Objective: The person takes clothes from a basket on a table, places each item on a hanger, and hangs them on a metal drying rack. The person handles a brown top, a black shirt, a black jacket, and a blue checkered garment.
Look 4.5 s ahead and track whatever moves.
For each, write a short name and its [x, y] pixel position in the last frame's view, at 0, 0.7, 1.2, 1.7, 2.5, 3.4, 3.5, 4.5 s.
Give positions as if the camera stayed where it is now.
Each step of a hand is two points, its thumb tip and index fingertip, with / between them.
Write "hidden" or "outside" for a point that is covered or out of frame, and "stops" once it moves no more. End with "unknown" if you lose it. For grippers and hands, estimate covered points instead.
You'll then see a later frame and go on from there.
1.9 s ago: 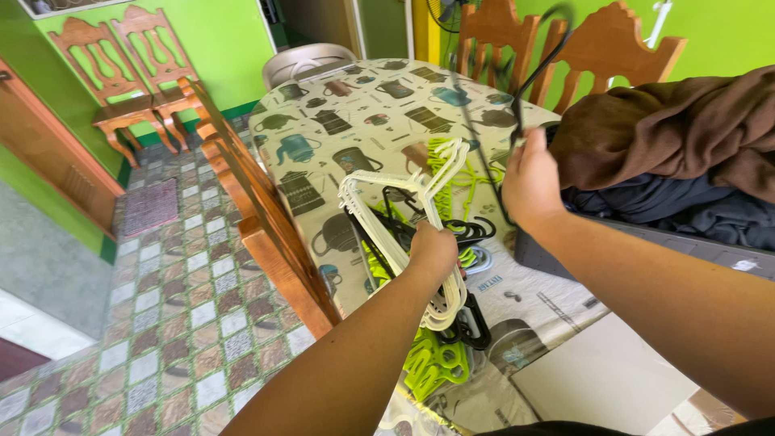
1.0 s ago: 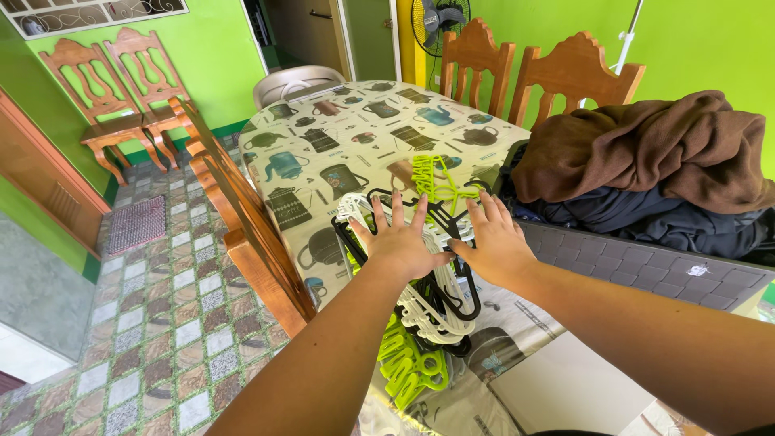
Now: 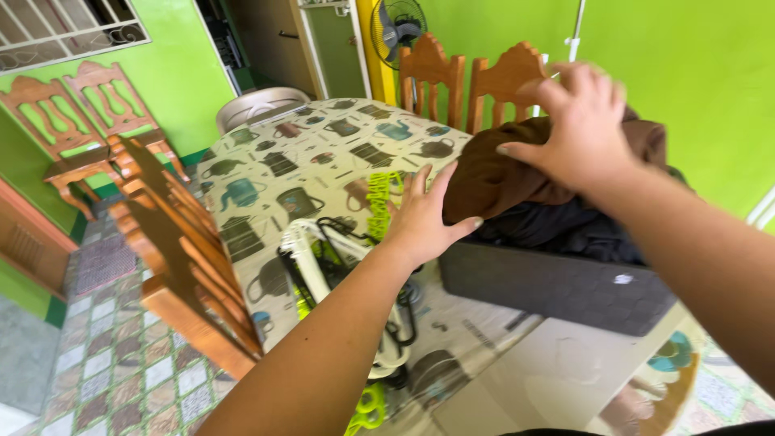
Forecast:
brown top: [533, 163] [535, 124] outside hidden hidden hidden hidden outside
left hand: [477, 228]/[453, 160] [474, 155]/[451, 142] unknown
right hand: [513, 161]/[531, 95] [582, 96]/[574, 60] outside/[122, 415] outside unknown

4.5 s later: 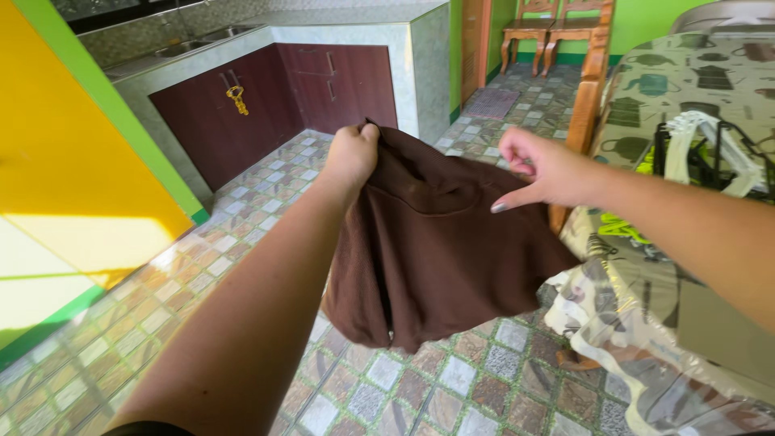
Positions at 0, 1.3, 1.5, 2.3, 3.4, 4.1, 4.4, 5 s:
black plastic hanger: hidden hidden hidden [750, 195] [606, 43] [395, 59] [273, 111] [243, 120]
brown top: [436, 248] [406, 226] [429, 219] [519, 224] [498, 212] [348, 270] [267, 279] [293, 259]
left hand: [371, 122]/[371, 134] [325, 158]/[315, 160] [383, 155]/[377, 151] [546, 156]/[536, 169] [497, 105]/[489, 124] [320, 140]/[323, 164] [178, 109]/[228, 125] [204, 166]/[221, 178]
right hand: [494, 201]/[511, 166] [421, 120]/[433, 140] [461, 125]/[460, 146] [744, 223]/[747, 227] [648, 28]/[627, 26] [407, 69]/[397, 79] [327, 142]/[298, 165] [280, 109]/[272, 141]

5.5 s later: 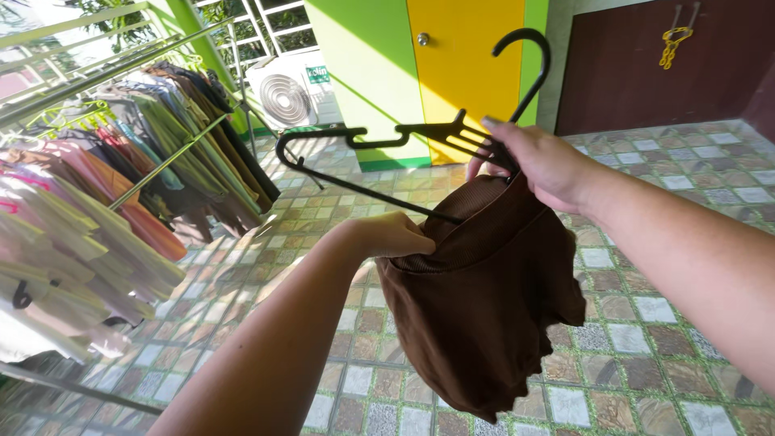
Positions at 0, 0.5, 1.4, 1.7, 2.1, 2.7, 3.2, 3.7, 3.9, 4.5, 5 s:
black plastic hanger: [466, 163] [445, 165] [408, 195] [419, 211] [430, 218] [479, 212] [455, 174] [369, 140] [349, 124] [329, 87] [301, 77]
brown top: [484, 297] [463, 271] [427, 289] [408, 286] [411, 286] [510, 304] [494, 265] [394, 226] [380, 197] [366, 150] [335, 116]
left hand: [428, 250]/[419, 252] [411, 227]/[423, 212] [350, 214]/[358, 209] [307, 221]/[313, 218] [292, 218]/[314, 213] [382, 246]/[387, 198] [374, 206]/[378, 211] [310, 165]/[304, 178] [280, 129]/[289, 141] [294, 102]/[280, 87] [281, 128]/[263, 123]
right hand: [491, 120]/[475, 172] [471, 138]/[449, 183] [436, 206]/[406, 173] [441, 222]/[421, 216] [449, 231]/[458, 235] [475, 212]/[489, 216] [551, 115]/[522, 92] [447, 115]/[440, 111] [424, 120]/[420, 115] [374, 85]/[371, 90] [332, 82]/[335, 87]

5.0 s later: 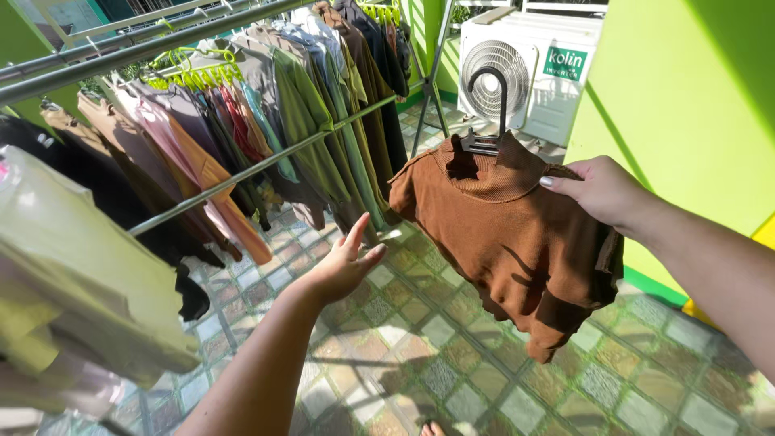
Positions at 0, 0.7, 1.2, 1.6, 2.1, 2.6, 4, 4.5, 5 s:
black plastic hanger: [484, 145] outside [442, 6] hidden hidden hidden hidden hidden hidden
brown top: [515, 236] [495, 78] [462, 71] [469, 133] hidden hidden hidden hidden hidden
left hand: [385, 250]/[367, 215] [447, 131]/[421, 107] [427, 159]/[391, 142] [382, 235]/[332, 222] unknown
right hand: [545, 184]/[546, 190] [505, 10]/[506, 11] [465, 34]/[467, 32] [410, 118]/[405, 96] outside unknown

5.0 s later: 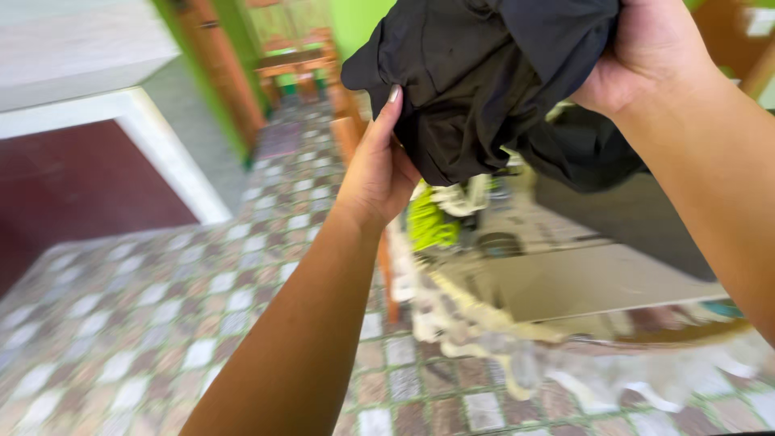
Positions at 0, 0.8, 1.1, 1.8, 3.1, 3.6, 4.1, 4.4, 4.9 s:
black shirt: [484, 85] [116, 393] [111, 432] [209, 388] [306, 305] [308, 308] [259, 343] [221, 396] outside
white plastic hanger: hidden hidden hidden hidden [469, 179] [461, 150] [283, 301] [190, 329] [110, 399]
left hand: [390, 90]/[424, 84] outside outside outside [254, 187]/[274, 189] [232, 201]/[253, 209] [149, 221]/[162, 223] [62, 279]/[74, 283] outside
right hand: outside [150, 314]/[124, 338] [164, 315]/[154, 298] [149, 276]/[108, 257] [480, 195]/[484, 194] [471, 163]/[474, 161] [372, 268]/[338, 264] [312, 308]/[274, 319] [112, 314]/[106, 332]

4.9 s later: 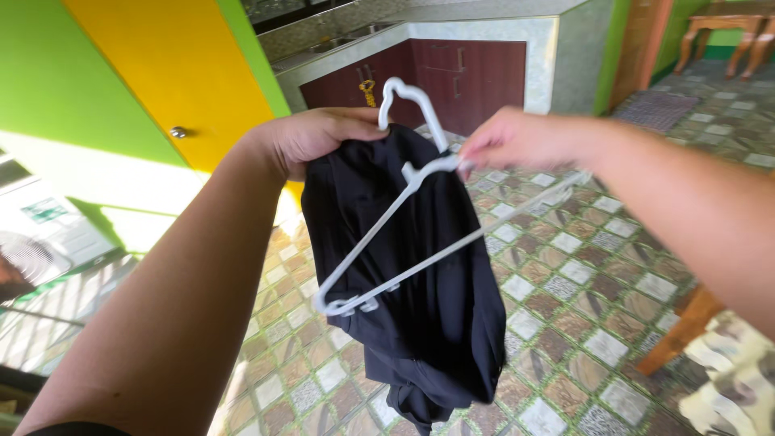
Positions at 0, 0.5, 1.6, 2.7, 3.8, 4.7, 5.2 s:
black shirt: [406, 272] [368, 253] [317, 217] [155, 160] [9, 192] outside hidden
white plastic hanger: [436, 212] [432, 126] [296, 175] [94, 123] outside outside hidden
left hand: [379, 143]/[399, 138] [316, 184]/[290, 171] [218, 164]/[208, 161] [86, 168]/[64, 186] [46, 251]/[8, 247] outside outside
right hand: [469, 163]/[458, 173] [433, 89]/[429, 86] [356, 120]/[347, 114] [92, 108]/[85, 110] outside outside outside

